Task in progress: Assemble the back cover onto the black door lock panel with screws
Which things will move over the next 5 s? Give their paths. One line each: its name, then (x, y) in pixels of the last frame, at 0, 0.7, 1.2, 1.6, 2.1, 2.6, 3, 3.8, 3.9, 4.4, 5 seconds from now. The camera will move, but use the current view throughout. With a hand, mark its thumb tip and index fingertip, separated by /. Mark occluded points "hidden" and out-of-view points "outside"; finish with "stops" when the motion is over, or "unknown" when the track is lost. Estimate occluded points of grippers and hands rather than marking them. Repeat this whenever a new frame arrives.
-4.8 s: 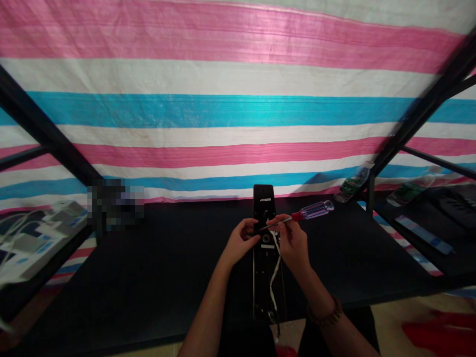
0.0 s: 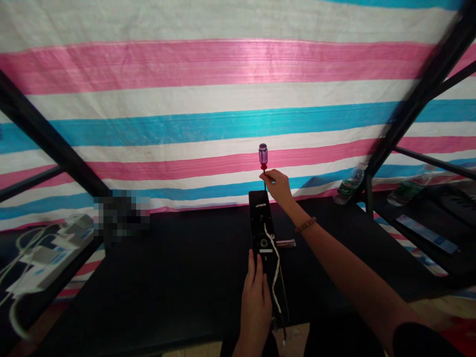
purple-handled screwdriver: (264, 168) (272, 166) (271, 166) (270, 171) (272, 167) (275, 168) (274, 168) (272, 169) stops
right hand: (261, 175)/(261, 178) (267, 172)/(263, 169) (268, 171)/(265, 170) (264, 174)/(265, 175) (265, 172)/(266, 177) (270, 173)/(268, 173) (272, 173)/(269, 173) (269, 175)/(267, 175) stops

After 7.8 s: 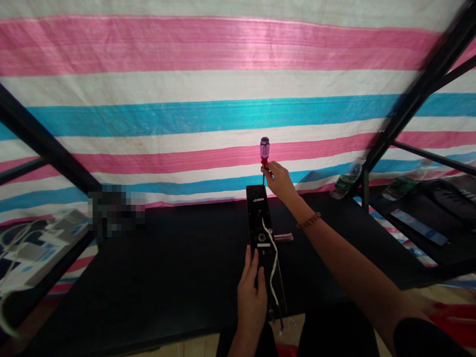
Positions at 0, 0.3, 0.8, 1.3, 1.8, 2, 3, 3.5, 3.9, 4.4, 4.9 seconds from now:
purple-handled screwdriver: (264, 163) (262, 163) (286, 169) (321, 197) (309, 236) (325, 242) (340, 235) stops
black back cover plate: (264, 251) (264, 251) (264, 251) (264, 251) (264, 251) (264, 251) (262, 247) (281, 226) (299, 241) (311, 251) (310, 256)
small metal bracket: hidden hidden hidden hidden hidden hidden hidden hidden (261, 240) (228, 278) (226, 280)
left hand: (259, 268)/(257, 249) (259, 268)/(257, 249) (259, 268)/(257, 249) (258, 264)/(256, 248) (260, 252)/(258, 248) (232, 253)/(231, 253) (224, 255)/(222, 249) unknown
right hand: (263, 170)/(260, 172) (261, 171)/(259, 169) (277, 172)/(275, 177) (315, 197)/(315, 199) (303, 236)/(303, 239) (316, 235)/(309, 236) (256, 213)/(252, 211) (284, 242)/(281, 235) unknown

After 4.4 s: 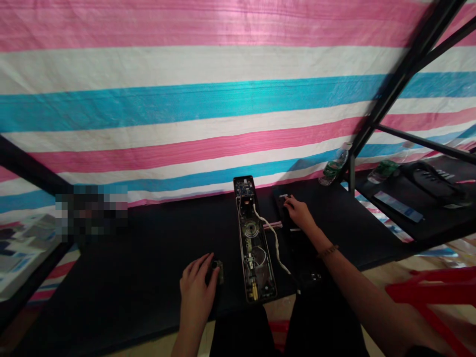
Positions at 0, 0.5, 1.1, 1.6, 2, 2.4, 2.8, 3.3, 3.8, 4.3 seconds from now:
white cable: (277, 246) (277, 246) (277, 246) (273, 243) (286, 252) (291, 248) (293, 239) stops
small dark ring: hidden (249, 228) (295, 207) (308, 221) stops
left hand: (215, 267)/(214, 257) (228, 245)/(231, 238) (239, 196)/(244, 191) (237, 199)/(241, 202) (239, 198)/(240, 195) (244, 219)/(243, 210) (237, 219)/(236, 209) (237, 221)/(239, 217) (233, 197)/(235, 198) (233, 201)/(235, 196)
right hand: (286, 205)/(281, 203) (250, 229)/(245, 227) (292, 207)/(289, 204) (251, 199)/(248, 199) (255, 199)/(248, 197) (268, 198)/(264, 192) (246, 222)/(241, 219) (243, 214)/(239, 216) (256, 196)/(255, 195) (252, 198)/(248, 201)

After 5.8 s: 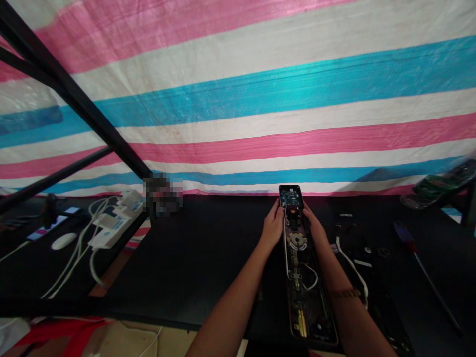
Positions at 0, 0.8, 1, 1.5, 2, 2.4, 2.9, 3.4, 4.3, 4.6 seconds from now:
left hand: (282, 207)/(282, 198) (282, 207)/(282, 199) (281, 207)/(281, 199) (282, 206)/(281, 199) (288, 209)/(282, 198) (291, 214)/(281, 197) (286, 212)/(281, 197) stops

